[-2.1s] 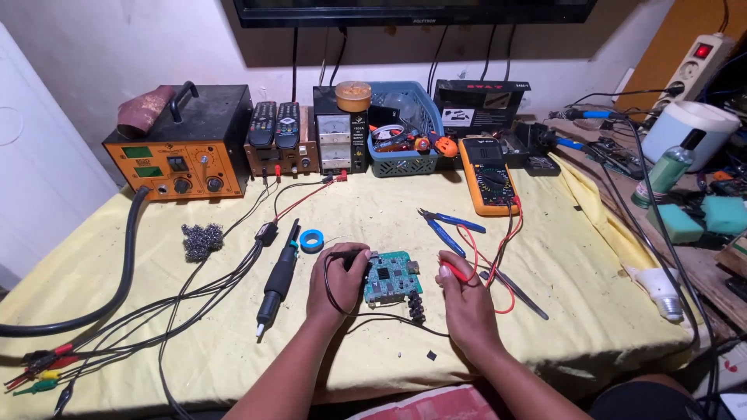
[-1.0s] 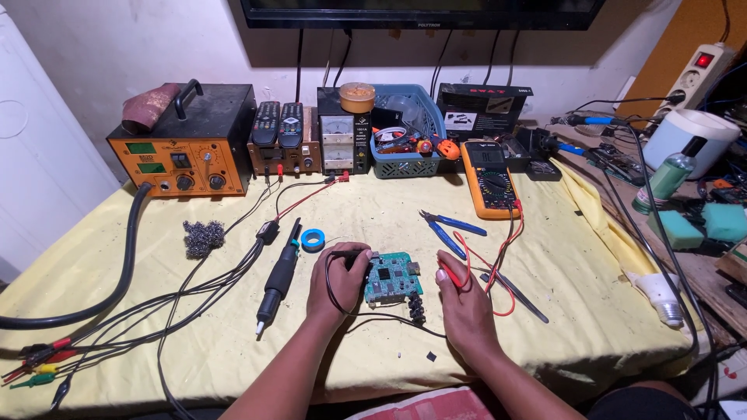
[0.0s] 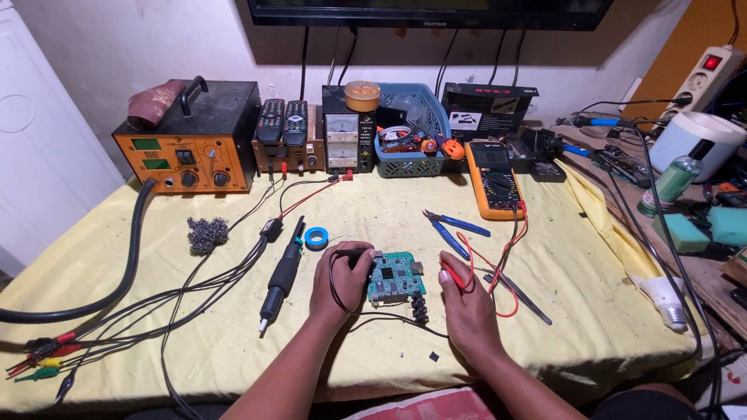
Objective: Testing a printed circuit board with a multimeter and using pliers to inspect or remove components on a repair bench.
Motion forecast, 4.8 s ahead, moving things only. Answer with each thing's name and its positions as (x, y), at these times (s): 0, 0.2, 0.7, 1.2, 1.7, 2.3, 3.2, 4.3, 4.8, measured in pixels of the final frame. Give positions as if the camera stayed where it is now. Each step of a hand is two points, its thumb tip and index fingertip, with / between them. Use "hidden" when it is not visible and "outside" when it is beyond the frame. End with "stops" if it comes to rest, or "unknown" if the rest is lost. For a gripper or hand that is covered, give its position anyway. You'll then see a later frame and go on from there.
red multimeter probe: (455, 275) (455, 275) (455, 277) (455, 277) (456, 275) (458, 270) (444, 247) stops
right hand: (444, 273)/(442, 255) (444, 273)/(442, 254) (444, 273)/(443, 254) (444, 273)/(442, 255) (446, 273)/(443, 255) (451, 273)/(444, 254) (435, 242)/(426, 245) (430, 243)/(421, 248) (429, 244)/(421, 247)

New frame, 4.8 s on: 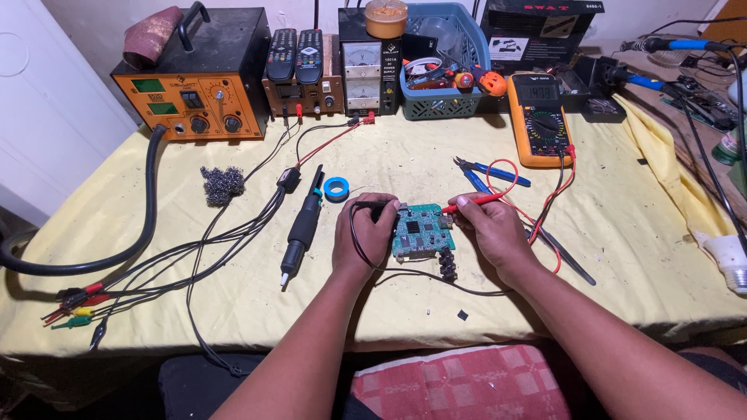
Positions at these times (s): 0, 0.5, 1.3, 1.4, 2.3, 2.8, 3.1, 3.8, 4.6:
red multimeter probe: (470, 203) (472, 203) (472, 203) (472, 204) (474, 203) (484, 200) (492, 225) (490, 232) (487, 232)
right hand: (459, 198)/(449, 201) (461, 199)/(450, 202) (458, 199)/(448, 202) (457, 198)/(448, 203) (462, 198)/(451, 202) (462, 199)/(458, 193) (465, 228)/(466, 224) (463, 234)/(463, 234) (462, 236)/(461, 234)

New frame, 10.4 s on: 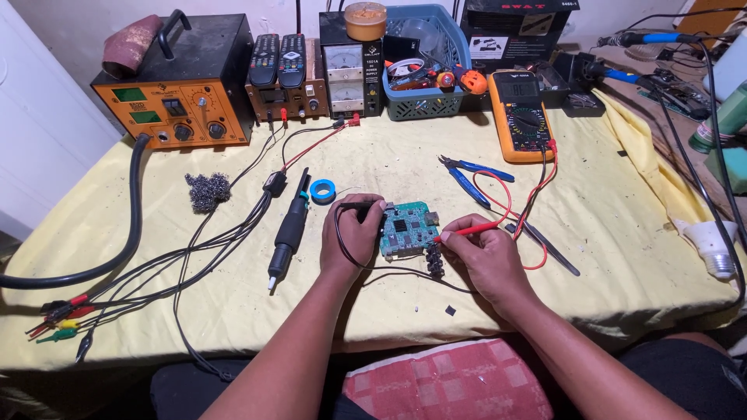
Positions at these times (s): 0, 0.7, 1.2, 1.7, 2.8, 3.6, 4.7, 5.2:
red multimeter probe: (467, 231) (466, 231) (477, 221) (483, 225) (480, 227) (476, 213) (511, 213) (509, 233)
black multimeter probe: (361, 205) (360, 205) (362, 205) (361, 207) (362, 208) (362, 205) (473, 199) (469, 210)
left hand: (382, 202)/(383, 201) (382, 201)/(383, 200) (380, 201)/(383, 200) (382, 204)/(384, 203) (382, 204)/(383, 203) (381, 201)/(382, 203) (370, 166)/(380, 127) unknown
right hand: (440, 237)/(438, 234) (439, 237)/(438, 234) (457, 217)/(450, 211) (462, 220)/(456, 207) (462, 222)/(455, 209) (453, 213)/(450, 207) (468, 220)/(473, 210) (475, 235)/(477, 231)

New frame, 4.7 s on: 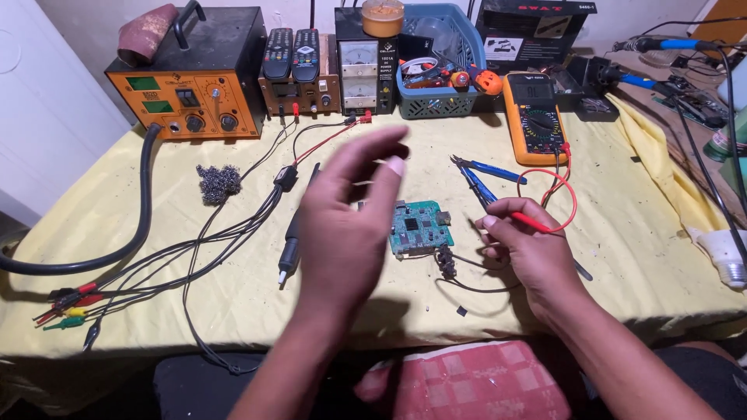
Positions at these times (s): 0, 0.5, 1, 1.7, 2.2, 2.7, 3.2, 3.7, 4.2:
red multimeter probe: (525, 219) (522, 240) (522, 239) (519, 241) (516, 240) (517, 247) stops
black multimeter probe: (487, 204) (482, 215) (480, 218) (477, 221) stops
right hand: (481, 225)/(487, 215) (487, 241)/(489, 237) (489, 241)/(488, 240) (487, 243)/(485, 242) (485, 243)/(484, 243) (483, 248)/(484, 246) (484, 251)/(484, 240) stops

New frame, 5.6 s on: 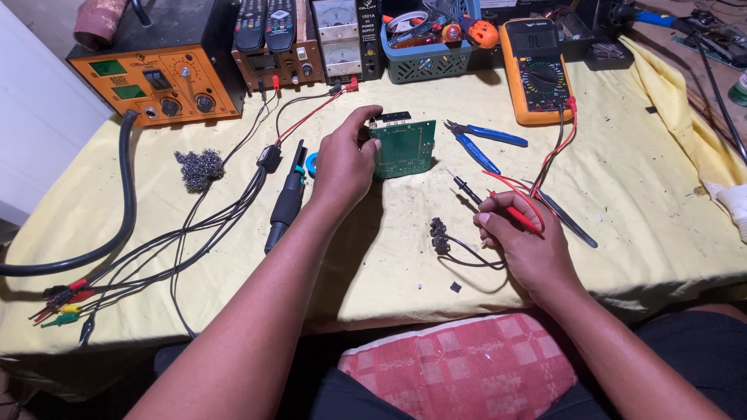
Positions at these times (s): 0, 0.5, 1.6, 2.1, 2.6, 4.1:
green circuit board: (402, 149) (397, 142) (404, 163) (410, 168) (408, 174) (405, 176)
left hand: (373, 142)/(377, 107) (372, 128)/(363, 103) (382, 149)/(360, 126) (376, 153)/(360, 135) (368, 157)/(357, 147) (368, 161)/(351, 152)

